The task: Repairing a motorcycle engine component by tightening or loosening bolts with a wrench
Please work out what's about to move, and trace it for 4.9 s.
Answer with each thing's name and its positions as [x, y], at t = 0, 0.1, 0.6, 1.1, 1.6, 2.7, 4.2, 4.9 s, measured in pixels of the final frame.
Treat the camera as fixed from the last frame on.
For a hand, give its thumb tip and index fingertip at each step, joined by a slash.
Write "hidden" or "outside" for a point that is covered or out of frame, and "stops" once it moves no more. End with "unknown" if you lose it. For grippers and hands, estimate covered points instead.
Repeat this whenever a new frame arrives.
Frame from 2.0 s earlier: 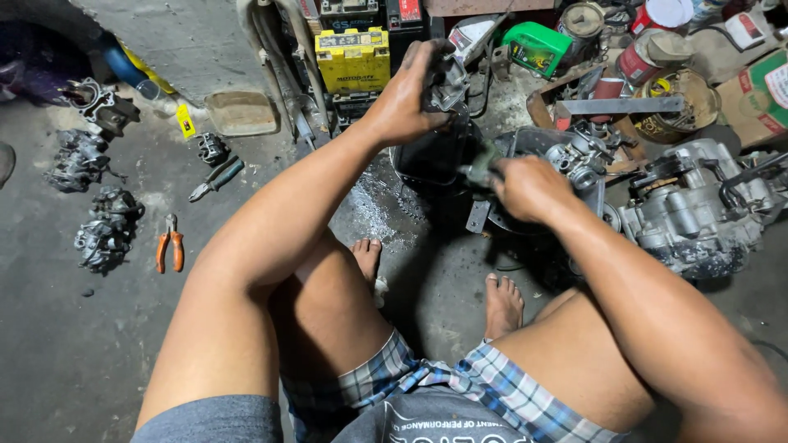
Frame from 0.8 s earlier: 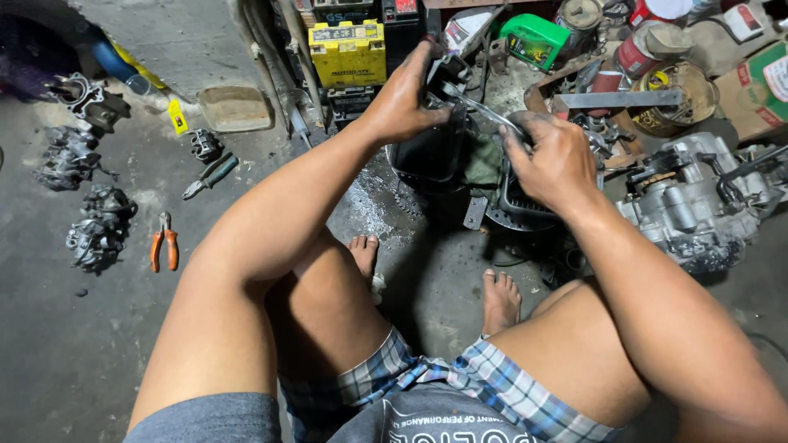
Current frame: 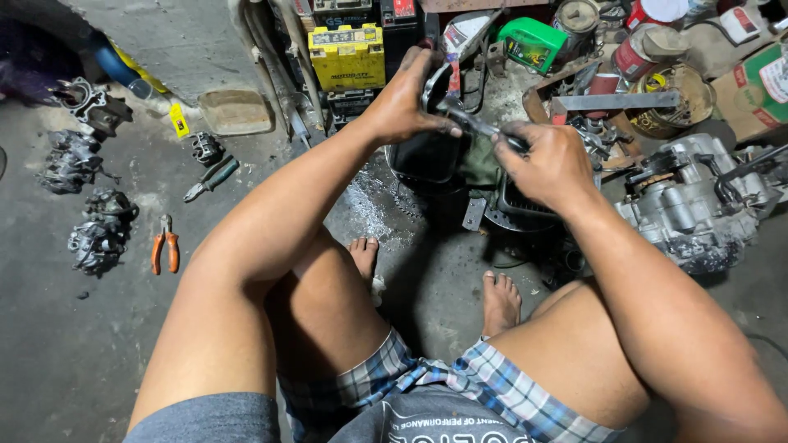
green-handled toothbrush: [483, 127] [489, 117] [486, 126] [479, 157] [493, 123] [492, 113] stops
metal carburetor float bowl: [437, 90] [436, 88] [433, 113] [427, 100] [431, 91] [436, 77] [438, 75] [443, 84]
left hand: [455, 132]/[445, 57] [451, 127]/[436, 39] [432, 148]/[435, 91] [436, 127]/[429, 81] [446, 126]/[439, 68] [440, 123]/[425, 35] [445, 110]/[433, 35] [439, 112]/[427, 36]
right hand: [503, 144]/[511, 130] [506, 134]/[520, 124] [508, 144]/[513, 135] [493, 172]/[501, 163] [521, 142]/[524, 127] [515, 134]/[528, 116] [517, 133]/[525, 128] [510, 137]/[522, 123]

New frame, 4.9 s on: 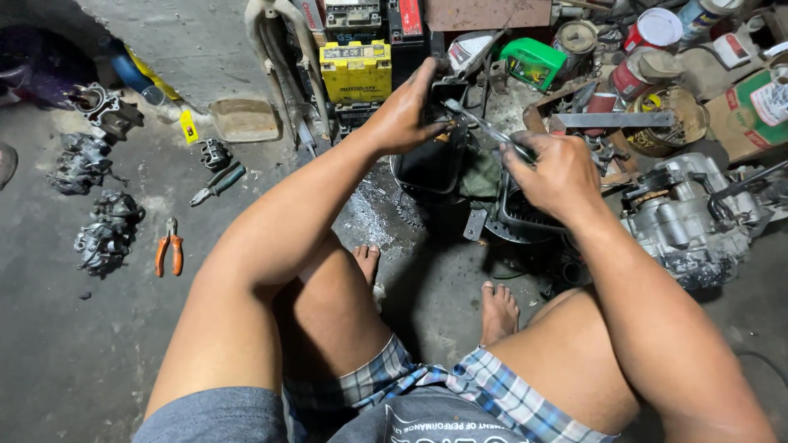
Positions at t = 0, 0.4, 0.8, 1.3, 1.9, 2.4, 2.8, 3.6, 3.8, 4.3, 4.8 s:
green-handled toothbrush: [490, 129] [495, 119] [489, 126] [488, 142] [492, 139] [497, 129] [499, 129] [507, 126] [488, 136] [470, 169] [461, 184]
metal carburetor float bowl: [446, 101] [438, 92] [440, 88] [430, 80] [430, 79] [449, 92] [446, 91] [432, 63] [433, 67] [438, 81] [440, 86]
left hand: [441, 128]/[431, 56] [442, 120]/[436, 59] [439, 112]/[434, 51] [444, 113]/[432, 46] [416, 56]/[412, 55] [445, 79]/[450, 71] [444, 80]/[451, 72] [414, 47]/[425, 34] [417, 51]/[429, 37] [444, 106]/[445, 51] [437, 112]/[442, 51]
right hand: [509, 152]/[521, 139] [515, 147]/[525, 135] [510, 149]/[522, 136] [509, 160]/[511, 159] [508, 158]/[517, 153] [514, 148]/[523, 138] [518, 152]/[521, 143] [523, 142]/[535, 130] [509, 153]/[515, 142] [490, 182]/[501, 187] [483, 199]/[483, 182]

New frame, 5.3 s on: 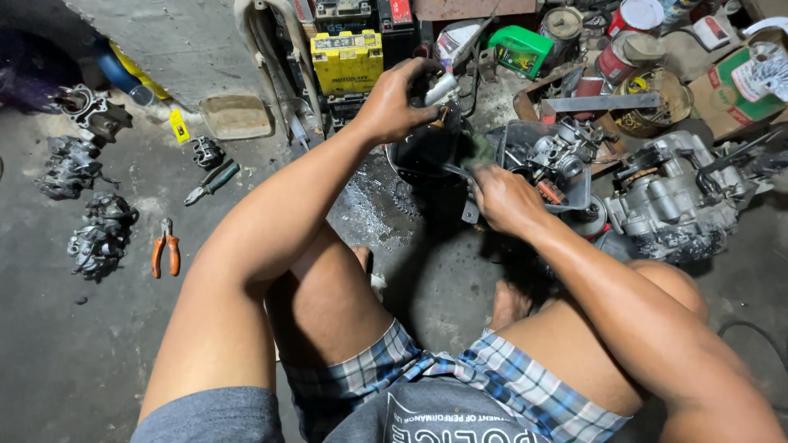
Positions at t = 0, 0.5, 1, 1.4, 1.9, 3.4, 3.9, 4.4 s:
green-handled toothbrush: [458, 171] [457, 172] [468, 170] [470, 169] [525, 157] [496, 140] [490, 129] [479, 124]
metal carburetor float bowl: [435, 89] [504, 122] [525, 144] hidden hidden hidden hidden hidden
round black carburetor cap: hidden hidden hidden hidden hidden [430, 124] [426, 109] [433, 94]
left hand: [431, 113]/[437, 68] [487, 143]/[513, 101] [518, 146]/[521, 141] [504, 131]/[510, 103] [420, 118]/[415, 112] [417, 140]/[423, 132] [429, 78]/[433, 82] [422, 70]/[435, 70]
right hand: [476, 185]/[474, 165] [471, 180]/[475, 181] [482, 193]/[486, 194] [485, 182]/[485, 171] [540, 168]/[542, 162] [529, 160]/[532, 152] [518, 147]/[521, 135] [502, 142]/[507, 135]

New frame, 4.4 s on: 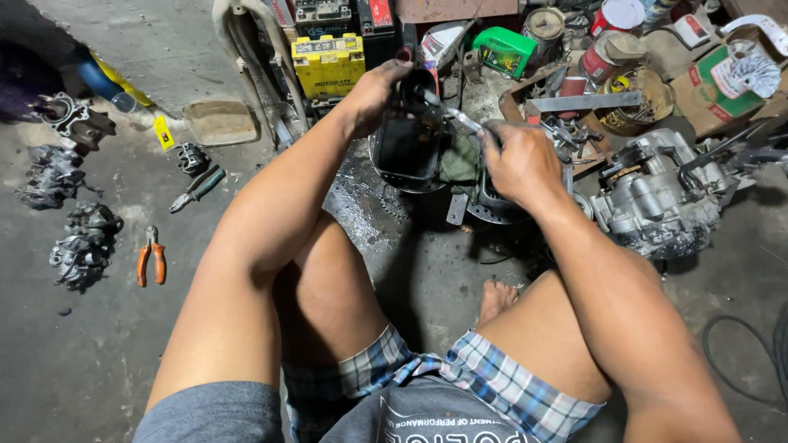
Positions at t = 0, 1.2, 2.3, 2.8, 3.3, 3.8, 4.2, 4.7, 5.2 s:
green-handled toothbrush: [463, 118] [465, 117] [467, 114] [474, 118] [497, 119] [462, 111] [461, 124] [460, 123] [475, 99]
round black carburetor cap: [417, 90] [423, 107] [422, 77] [426, 82] [424, 95] [425, 92] [434, 93] [434, 91] [429, 83]
left hand: [406, 66]/[419, 65] [424, 87]/[425, 89] [410, 60]/[415, 58] [430, 100]/[425, 63] [424, 119]/[418, 74] [422, 119]/[420, 71] [425, 124]/[421, 63] [425, 122]/[422, 61] [422, 109]/[423, 59]
right hand: [485, 135]/[491, 129] [487, 135]/[491, 128] [480, 136]/[492, 127] [484, 138]/[505, 131] [501, 130]/[515, 121] [481, 134]/[491, 121] [485, 140]/[491, 128] [484, 139]/[487, 127] [499, 124]/[508, 115]

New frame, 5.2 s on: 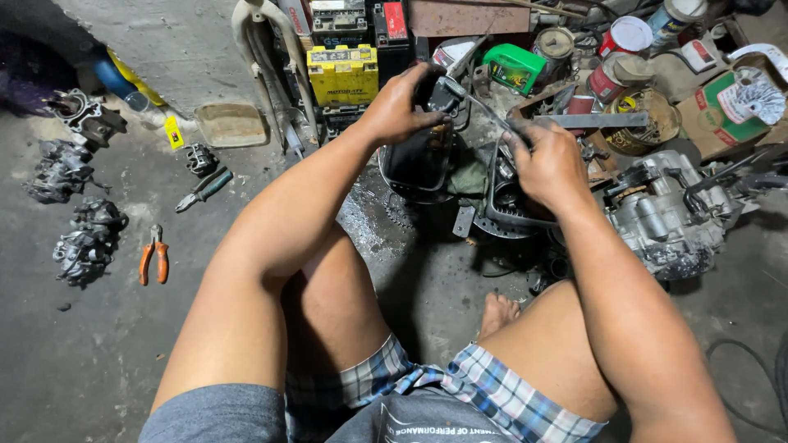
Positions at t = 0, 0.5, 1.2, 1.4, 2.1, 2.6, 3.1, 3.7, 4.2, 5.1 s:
green-handled toothbrush: [488, 112] [502, 102] [489, 110] [490, 108] [489, 101] [490, 103] [485, 106] stops
round black carburetor cap: [443, 95] [441, 93] [441, 87] [427, 64] [447, 91] [440, 78] [444, 84] [447, 96] stops
left hand: [435, 120]/[438, 71] [444, 115]/[437, 72] [438, 85]/[434, 78] [417, 59]/[421, 64] [440, 89]/[442, 87] [434, 78]/[435, 59] [443, 93]/[444, 60] [446, 107]/[446, 71] [444, 105]/[447, 66] [429, 91]/[440, 65]

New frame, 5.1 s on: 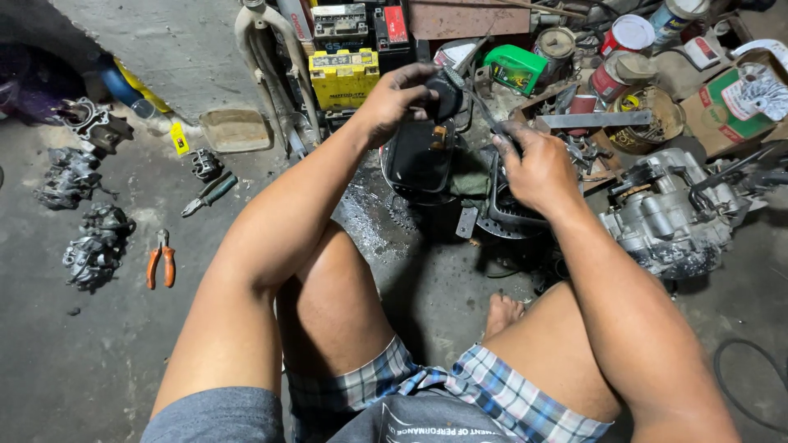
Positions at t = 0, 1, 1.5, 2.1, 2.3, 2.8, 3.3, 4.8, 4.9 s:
green-handled toothbrush: [481, 107] [481, 101] [478, 108] [483, 104] [482, 112] [483, 102] [493, 100] [501, 131] [495, 130]
round black carburetor cap: [441, 96] [440, 94] [433, 93] [429, 84] [422, 76] [435, 86] [430, 85] [447, 94] [447, 89]
left hand: [428, 94]/[439, 68] [442, 92]/[443, 70] [441, 93]/[441, 68] [432, 78]/[439, 58] [423, 68]/[427, 50] [432, 74]/[444, 59] [439, 69]/[429, 59] [454, 106]/[455, 75] [450, 95]/[452, 73]

